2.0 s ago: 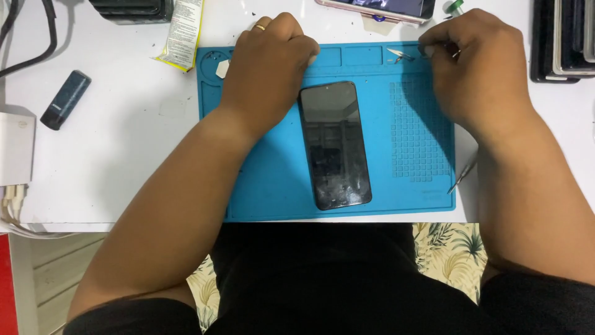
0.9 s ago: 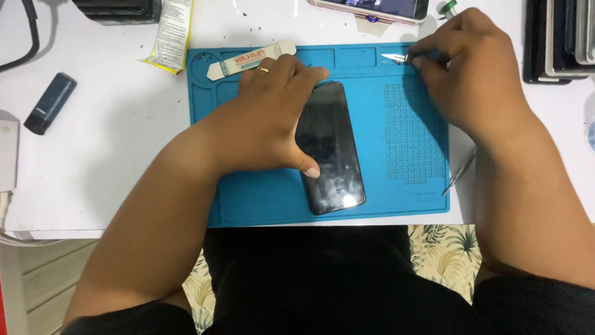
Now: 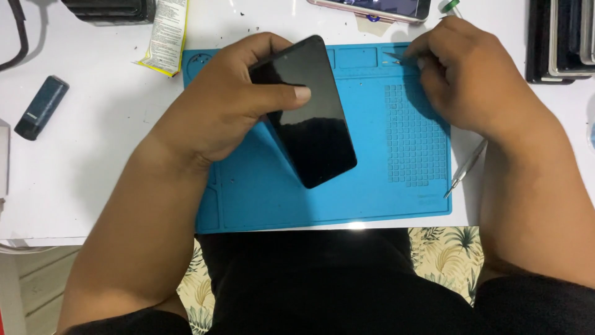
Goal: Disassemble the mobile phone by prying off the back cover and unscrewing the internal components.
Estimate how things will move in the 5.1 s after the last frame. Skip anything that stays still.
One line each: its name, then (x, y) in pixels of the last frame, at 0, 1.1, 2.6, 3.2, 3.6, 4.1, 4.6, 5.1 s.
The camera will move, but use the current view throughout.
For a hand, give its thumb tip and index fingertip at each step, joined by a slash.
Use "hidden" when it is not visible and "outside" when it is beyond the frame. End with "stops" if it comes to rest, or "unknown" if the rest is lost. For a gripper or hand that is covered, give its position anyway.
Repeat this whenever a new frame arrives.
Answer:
black smartphone: (303, 112) (284, 77) (359, 93) (304, 82) (302, 82) (302, 84) (337, 120) (332, 126)
left hand: (306, 94)/(308, 56) (268, 50)/(266, 12) (298, 104)/(314, 55) (309, 53)/(309, 54) (305, 58)/(300, 49) (304, 66)/(292, 47) (348, 108)/(331, 92) (354, 123)/(329, 105)
right hand: (433, 67)/(410, 55) (445, 51)/(443, 49) (413, 70)/(424, 26) (341, 152)/(331, 95) (341, 147)/(331, 99) (344, 143)/(338, 98) (375, 102)/(385, 42) (392, 91)/(385, 71)

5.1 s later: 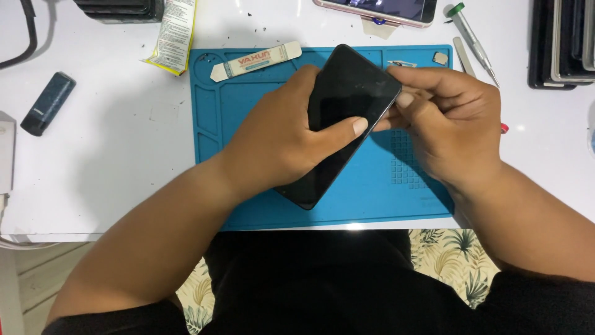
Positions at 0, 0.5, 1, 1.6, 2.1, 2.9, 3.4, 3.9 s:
black smartphone: (338, 127) (329, 130) (326, 133) (319, 174) (326, 77) (230, 48) (255, 48) (279, 51)
Yaxun metal pry tool with white label: (256, 61) (256, 61) (256, 61) (256, 61) (265, 55) (279, 45) (352, 8) (417, 66)
left hand: (361, 124)/(336, 106) (354, 132)/(342, 99) (349, 140)/(344, 100) (343, 196)/(332, 167) (277, 36)/(278, 14) outside outside outside
right hand: (400, 93)/(392, 73) (397, 94)/(382, 90) (396, 110)/(379, 85) (381, 141)/(352, 124) (411, 91)/(399, 55) (294, 53)/(283, 24) (360, 18)/(363, 19) (369, 76)/(392, 80)

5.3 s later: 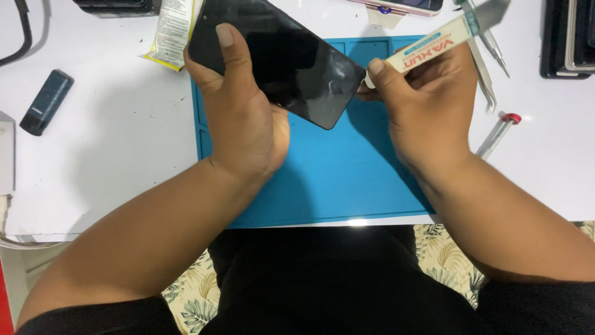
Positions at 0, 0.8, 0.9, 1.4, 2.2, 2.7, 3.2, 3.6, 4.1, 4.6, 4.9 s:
black smartphone: (277, 58) (281, 66) (282, 68) (281, 68) (280, 72) (283, 72) (289, 73) (284, 72) (297, 80) (287, 76) (285, 75)
Yaxun metal pry tool with white label: (433, 45) (417, 55) (411, 59) (400, 61) (386, 91) (394, 69) (405, 53) (460, 74) (448, 113) (436, 128) (408, 136)
left hand: (218, 33)/(192, 13) (232, 36)/(219, 12) (233, 35)/(215, 23) (231, 35)/(202, 37) (232, 34)/(236, 12) (237, 36)/(241, 10) (249, 27)/(260, 7) (239, 18)/(252, 10) (255, 21)/(275, 5) (238, 16)/outside (232, 28)/(243, 12)
right hand: (374, 57)/(401, 40) (362, 80)/(391, 63) (359, 83)/(394, 78) (355, 83)/(386, 81) (350, 93)/(371, 100) (350, 91)/(382, 85) (355, 89)/(382, 72) (377, 84)/(410, 78) (378, 106)/(398, 98) (368, 112)/(392, 107) (360, 106)/(372, 100)

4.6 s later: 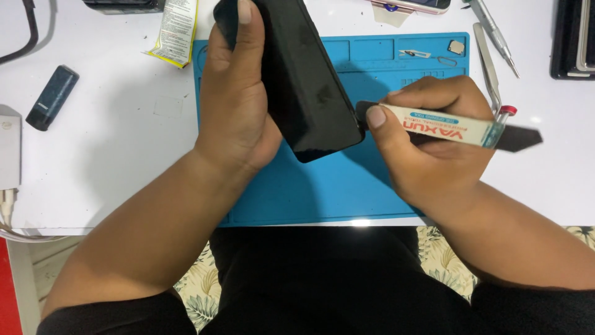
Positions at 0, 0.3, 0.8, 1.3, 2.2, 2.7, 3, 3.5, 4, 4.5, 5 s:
black smartphone: (293, 73) (290, 71) (288, 70) (288, 71) (291, 68) (291, 72) (291, 76) (293, 75) (296, 78) (312, 79) (334, 109)
Yaxun metal pry tool with white label: (444, 127) (416, 135) (429, 99) (414, 117) (432, 128) (430, 105) (409, 118) (425, 87) (400, 128) (437, 95) (462, 77)
left hand: (244, 11)/outside (238, 24)/(249, 7) (236, 28)/(231, 2) (236, 32)/(236, 10) (238, 21)/outside (235, 33)/(220, 22) (241, 37)/(241, 11) (244, 38)/(245, 11) (255, 41)/(251, 9) (268, 32)/(274, 4) (330, 51)/(340, 47)
right hand: (374, 110)/(399, 105) (366, 105)/(378, 98) (370, 85)/(390, 84) (365, 90)/(383, 93) (372, 102)/(391, 96) (370, 88)/(393, 82) (359, 90)/(379, 89) (362, 76)/(386, 77) (356, 86)/(367, 89) (367, 73)/(394, 74) (403, 62)/(416, 56)

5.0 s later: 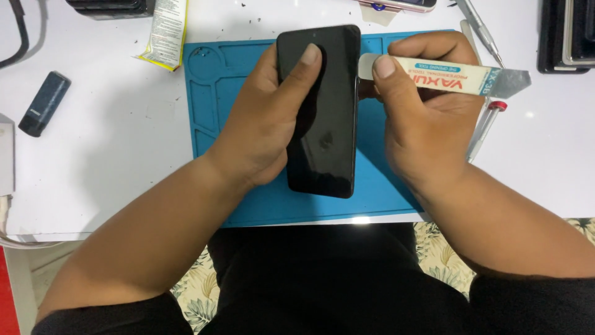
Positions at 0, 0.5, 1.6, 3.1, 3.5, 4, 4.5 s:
black smartphone: (320, 110) (320, 120) (299, 127) (326, 128) (329, 129) (326, 131) (264, 82)
Yaxun metal pry tool with white label: (443, 75) (455, 60) (422, 66) (403, 97) (419, 57) (416, 49) (358, 102)
left hand: (313, 53)/(325, 48) (328, 68)/(332, 57) (344, 135)/(313, 81) (345, 153)/(333, 76) (347, 159)/(334, 81) (358, 156)/(345, 82) (287, 37)/(267, 47)
right hand: (384, 62)/(398, 56) (393, 42)/(411, 37) (353, 67)/(371, 66) (351, 74)/(362, 69) (352, 59)/(368, 57) (361, 52)/(372, 49) (344, 141)/(354, 43)

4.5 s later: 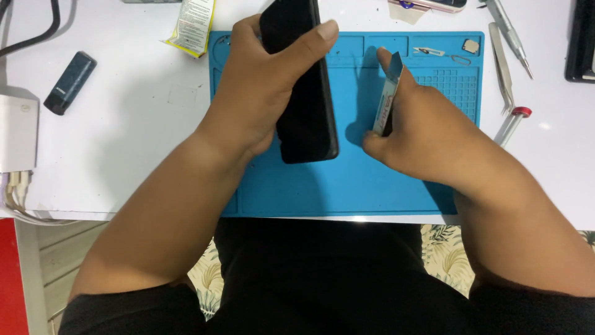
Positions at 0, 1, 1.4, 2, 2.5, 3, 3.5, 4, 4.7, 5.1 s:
black smartphone: (299, 76) (299, 72) (303, 73) (305, 65) (306, 67) (352, 115) (352, 116) (351, 121) (326, 100) (303, 97)
black phone back cover: hidden hidden hidden hidden hidden hidden hidden (369, 129) (353, 127) (358, 121)
Yaxun metal pry tool with white label: (386, 102) (384, 77) stops
left hand: (330, 31)/(304, 42) (326, 41)/(255, 4) (331, 45)/(256, 11) (348, 70)/outside (340, 79)/outside (349, 160)/(364, 22) (344, 168)/(367, 37) (348, 165)/(366, 28) (327, 99)/(365, 37) (313, 68)/(344, 81)
right hand: (368, 141)/(385, 43) (359, 128)/(347, 82) (365, 120)/(353, 84) (369, 128)/(356, 87) (369, 133)/(359, 88) (408, 76)/(399, 40) (409, 65)/(391, 62) (409, 65)/(382, 60) (408, 63)/(394, 51) (407, 60)/(394, 45)

